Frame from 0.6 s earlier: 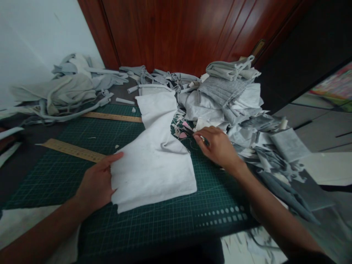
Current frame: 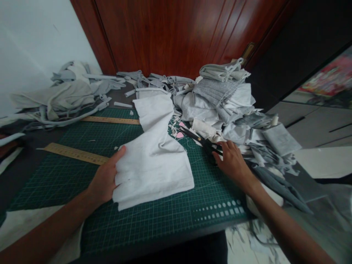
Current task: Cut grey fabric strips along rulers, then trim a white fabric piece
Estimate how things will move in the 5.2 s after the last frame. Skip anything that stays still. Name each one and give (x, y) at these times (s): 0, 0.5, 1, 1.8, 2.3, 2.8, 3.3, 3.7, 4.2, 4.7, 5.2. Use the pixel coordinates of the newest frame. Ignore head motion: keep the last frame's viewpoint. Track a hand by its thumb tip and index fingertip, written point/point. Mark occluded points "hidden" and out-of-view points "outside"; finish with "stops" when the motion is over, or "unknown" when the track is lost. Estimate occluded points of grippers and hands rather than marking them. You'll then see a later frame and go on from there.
long white fabric piece: hidden hidden (155, 153) (155, 150) (155, 147) stops
black tailor scissors: (200, 139) (206, 145) (222, 152) (163, 137) (162, 140) (159, 142) (155, 145) (156, 145) (158, 146) (159, 147) (165, 141)
right hand: (214, 152)/(216, 144) (215, 154)/(214, 149) (224, 158)/(228, 157) (199, 162)/(199, 152) (206, 163)/(201, 155) (202, 164)/(199, 157) (197, 166)/(197, 161) (195, 166)/(198, 162) (194, 170)/(199, 164) (196, 167)/(198, 164) (200, 164)/(204, 158)

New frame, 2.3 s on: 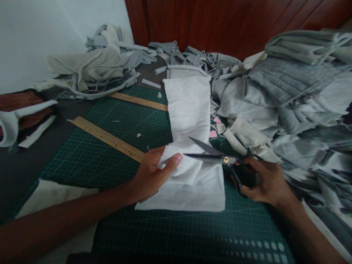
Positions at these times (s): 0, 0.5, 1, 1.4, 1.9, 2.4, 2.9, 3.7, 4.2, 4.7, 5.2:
black tailor scissors: (226, 160) (227, 167) (225, 178) (229, 181) (228, 181) (231, 183) (244, 174) (232, 180) (233, 184) (235, 185) (244, 180)
left hand: (179, 156)/(167, 172) (184, 164)/(177, 174) (183, 167)/(181, 176) (182, 166)/(181, 175) (182, 165)/(179, 175) (183, 164)/(175, 177) (182, 165)/(172, 176) (178, 166)/(170, 180) (177, 164)/(168, 179) (177, 165)/(167, 178) (178, 166)/(171, 180)
right hand: (243, 179)/(239, 167) (239, 179)/(237, 170) (232, 181)/(233, 174) (231, 181)/(235, 177) (231, 187)/(236, 179) (232, 182)/(235, 179) (235, 177)/(245, 174) (232, 182)/(239, 177) (233, 181)/(240, 179) (234, 178)/(241, 181) (239, 175)/(247, 174)

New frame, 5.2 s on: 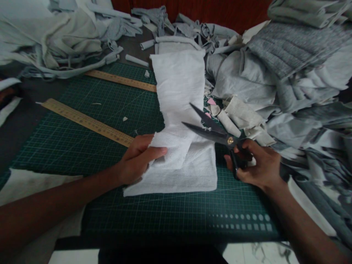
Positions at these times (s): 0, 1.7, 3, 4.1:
black tailor scissors: (230, 141) (212, 148) (210, 154) (209, 153)
left hand: (166, 148)/(158, 163) (165, 147)/(154, 164) (168, 152)/(158, 172) (169, 152)/(159, 169)
right hand: (231, 157)/(239, 155) (225, 158)/(233, 161) (225, 160)/(229, 164) (223, 164)/(229, 165)

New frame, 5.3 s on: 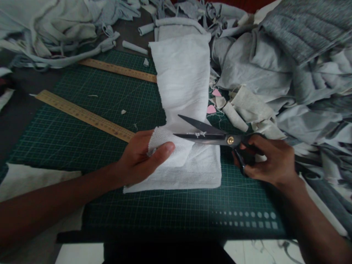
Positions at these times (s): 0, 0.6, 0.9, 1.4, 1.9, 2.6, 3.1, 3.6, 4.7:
long white fabric piece: (181, 119) (181, 118) (181, 118) (181, 120) (182, 122) (182, 122) (183, 124) hidden (183, 126)
black tailor scissors: (230, 140) (229, 141) (227, 141) (231, 144) (230, 147) (230, 149) (228, 153) (221, 151) (224, 145)
left hand: (172, 146)/(157, 162) (172, 144)/(153, 162) (172, 143)/(152, 162) (173, 152)/(157, 168) (177, 157)/(154, 172) (171, 153)/(156, 171) (174, 158)/(160, 174) unknown
right hand: (239, 154)/(245, 152) (242, 153)/(247, 154) (241, 151)/(246, 153) (244, 150)/(250, 153) (242, 155)/(251, 155) (242, 157)/(250, 156) (243, 157)/(248, 160) (239, 162)/(238, 162) (233, 166)/(236, 163)

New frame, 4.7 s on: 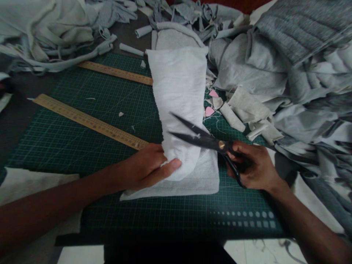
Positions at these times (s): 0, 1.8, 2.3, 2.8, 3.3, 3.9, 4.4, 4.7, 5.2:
long white fabric piece: (179, 128) (178, 130) (180, 134) (176, 136) (172, 136) (171, 135) (176, 135) stops
black tailor scissors: (222, 145) (232, 116) (237, 129) stops
left hand: (180, 163)/(161, 177) (171, 160)/(156, 178) (169, 159)/(153, 178) (174, 162)/(160, 178) (166, 155)/(156, 173) (172, 152)/(159, 170) (177, 159)/(157, 173) (172, 151)/(152, 170) unknown
right hand: (230, 167)/(234, 163) (239, 143)/(244, 140) (260, 147)/(258, 144) (177, 171)/(181, 167) (182, 177)/(190, 182) (194, 162)/(200, 168) (193, 155)/(197, 162) (205, 139)/(206, 147) (221, 126)/(220, 139)

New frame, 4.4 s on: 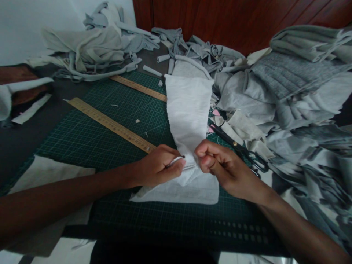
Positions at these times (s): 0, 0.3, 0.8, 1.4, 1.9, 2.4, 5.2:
long white fabric piece: (188, 143) (188, 143) (188, 144) (188, 145) (188, 148) (188, 147) (188, 150)
left hand: (185, 163)/(167, 174) (182, 156)/(164, 170) unknown
right hand: (202, 160)/(203, 166) (211, 148)/(211, 155) (224, 140)/(223, 149) (190, 175)/(207, 183) (198, 199)/(217, 206) (195, 182)/(195, 199) (200, 194)/(236, 195)

